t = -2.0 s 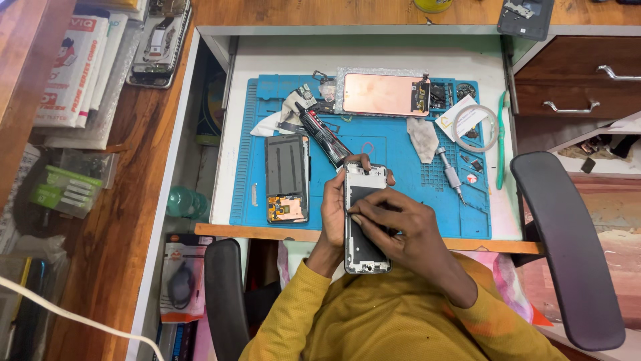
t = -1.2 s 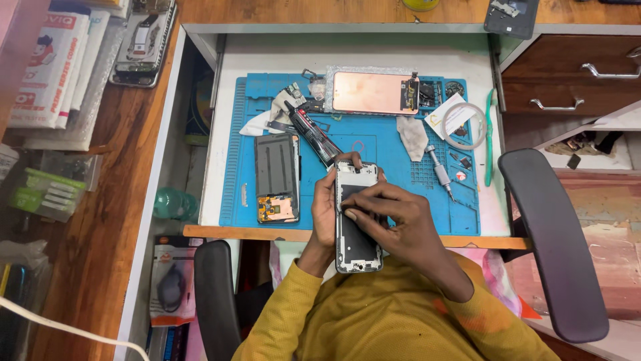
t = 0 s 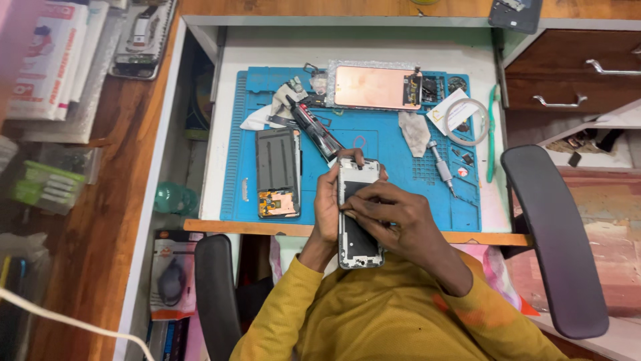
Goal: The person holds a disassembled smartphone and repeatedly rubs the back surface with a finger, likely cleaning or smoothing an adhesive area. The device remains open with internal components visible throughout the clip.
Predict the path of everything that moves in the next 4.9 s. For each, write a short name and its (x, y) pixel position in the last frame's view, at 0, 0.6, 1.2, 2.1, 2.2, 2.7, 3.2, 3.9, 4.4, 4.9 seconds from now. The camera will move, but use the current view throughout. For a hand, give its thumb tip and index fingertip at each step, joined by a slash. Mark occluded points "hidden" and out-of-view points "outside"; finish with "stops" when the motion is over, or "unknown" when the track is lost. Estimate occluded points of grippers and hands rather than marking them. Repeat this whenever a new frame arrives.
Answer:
right hand: (355, 219)/(350, 203) (352, 217)/(351, 204) (429, 166)/(422, 175) (468, 147)/(451, 133) (406, 178)/(400, 149) (356, 209)/(352, 193) (352, 212)/(346, 197) (350, 218)/(345, 204) (358, 208)/(352, 192) (352, 211)/(348, 195)

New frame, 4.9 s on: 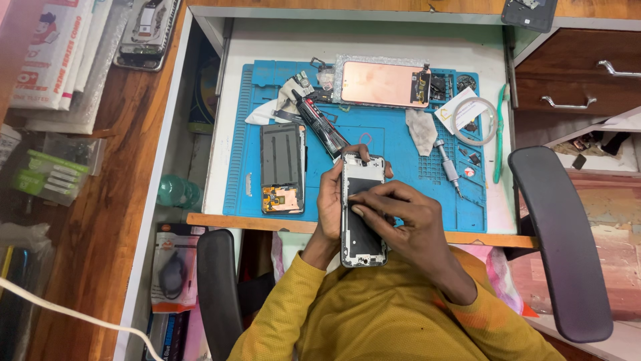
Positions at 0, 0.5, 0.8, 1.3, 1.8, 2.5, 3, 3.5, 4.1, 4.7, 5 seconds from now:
right hand: (360, 211)/(356, 195) (360, 210)/(356, 197) (359, 212)/(357, 200) (361, 210)/(358, 198) (359, 221)/(354, 208) (357, 221)/(353, 207) (358, 214)/(356, 200) (362, 223)/(356, 209) (358, 218)/(355, 204) (360, 215)/(355, 201) (361, 222)/(354, 207)

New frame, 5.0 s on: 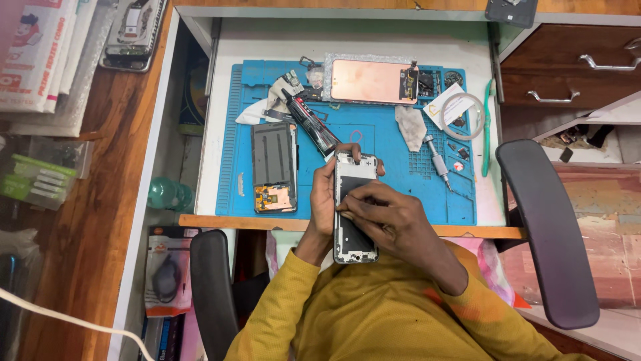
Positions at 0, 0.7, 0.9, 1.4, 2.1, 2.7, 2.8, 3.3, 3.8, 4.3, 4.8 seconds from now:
open smartphone chassis with silver and black panel: (356, 209) (357, 208) (359, 209) (355, 209) (356, 209) (357, 206) (355, 207) (352, 206) (349, 200) stops
left hand: (331, 155)/(356, 158) (330, 154)/(355, 158) (332, 156)/(359, 158) (328, 156)/(355, 157) (328, 155)/(353, 159) (328, 155)/(356, 156) (326, 153)/(356, 157) (323, 151)/(352, 155) (319, 150)/(349, 148) (317, 153)/(349, 134) (321, 151)/(357, 133)
right hand: (352, 220)/(345, 205) (350, 221)/(345, 205) (355, 214)/(350, 199) (351, 214)/(348, 200) (349, 220)/(343, 207) (451, 157)/(443, 158) (492, 139)/(485, 148) (574, 125)/(587, 116) (391, 177)/(381, 162) (369, 197)/(364, 178) (350, 200)/(346, 185)

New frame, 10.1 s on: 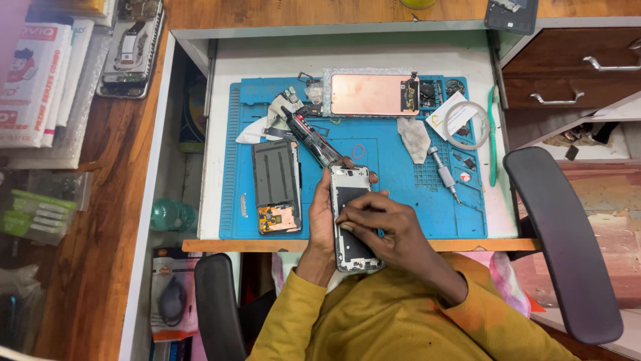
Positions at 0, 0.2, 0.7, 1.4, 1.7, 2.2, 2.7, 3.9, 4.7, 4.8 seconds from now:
left hand: (324, 170)/(350, 168) (324, 170)/(351, 167) (323, 170)/(349, 167) (322, 169)/(348, 167) (325, 171)/(349, 168) (324, 169)/(348, 171) (320, 172)/(344, 177) (315, 168)/(336, 181) stops
right hand: (350, 228)/(343, 216) (352, 221)/(346, 209) (349, 231)/(344, 218) (352, 231)/(345, 220) (354, 224)/(348, 212) (352, 230)/(345, 220) (356, 223)/(351, 210) (347, 233)/(341, 221) (350, 242)/(341, 231) (351, 242)/(343, 231)

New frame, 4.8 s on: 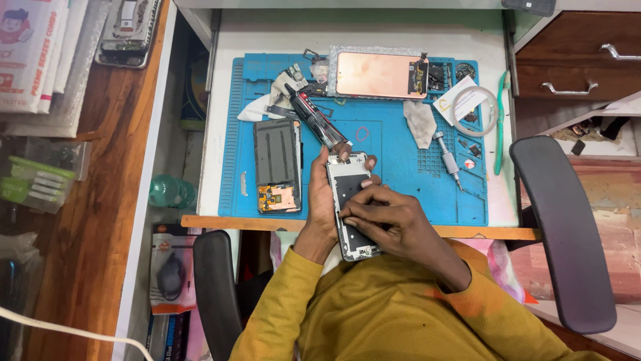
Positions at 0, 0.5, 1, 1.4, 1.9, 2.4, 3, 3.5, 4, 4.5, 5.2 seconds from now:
right hand: (356, 222)/(348, 210) (353, 217)/(345, 205) (361, 207)/(357, 192) (352, 216)/(348, 202) (352, 217)/(347, 204) (351, 215)/(347, 203) (353, 220)/(344, 209) (352, 224)/(345, 212) (352, 219)/(344, 207) (349, 212)/(344, 200) (351, 212)/(346, 199)

